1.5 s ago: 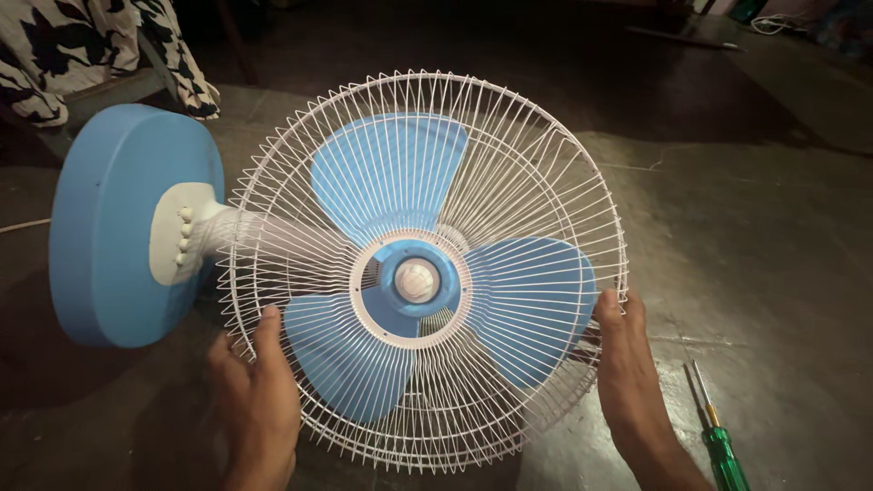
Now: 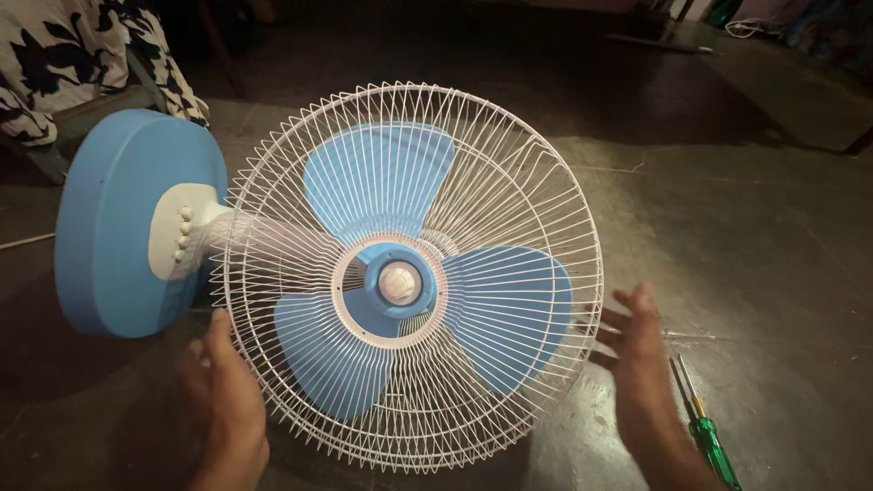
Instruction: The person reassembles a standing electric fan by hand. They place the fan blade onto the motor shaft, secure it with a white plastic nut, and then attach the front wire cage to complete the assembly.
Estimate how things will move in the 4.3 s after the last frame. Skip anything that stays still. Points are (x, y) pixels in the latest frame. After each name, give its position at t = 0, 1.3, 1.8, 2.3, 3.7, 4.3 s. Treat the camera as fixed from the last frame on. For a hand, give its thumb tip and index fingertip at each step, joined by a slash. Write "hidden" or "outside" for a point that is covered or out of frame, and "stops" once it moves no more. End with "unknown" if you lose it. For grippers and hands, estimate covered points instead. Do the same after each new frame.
white front wire cage: (390, 291) (379, 294) (376, 299) (397, 284) (420, 285) (414, 273)
left hand: (219, 316)/(219, 334) (239, 193)/(250, 177) (235, 101)/(286, 174) (269, 141)/(290, 184) (326, 180)/(252, 156) (322, 180)/(245, 153)
right hand: (645, 287)/(607, 297) (513, 346)/(553, 305) (484, 376)/(535, 382) (479, 363)/(508, 360) (516, 334)/(545, 341) (520, 321)/(557, 327)

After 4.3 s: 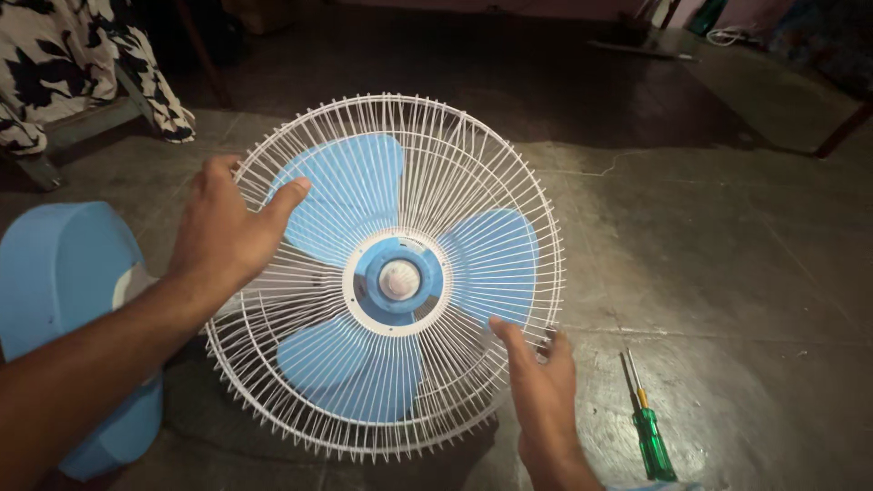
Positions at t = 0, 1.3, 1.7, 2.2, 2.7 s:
white front wire cage: (397, 281) (401, 290) (410, 286) (420, 279) (427, 276)
left hand: (304, 193)/(228, 167) (188, 182)/(143, 178) (172, 243)/(123, 226) (126, 243)/(92, 240) (68, 322)/outside
right hand: (500, 325)/(537, 330) (518, 321)/(562, 372) (457, 347)/(485, 391) (465, 343)/(478, 367) (571, 340)/(578, 368)

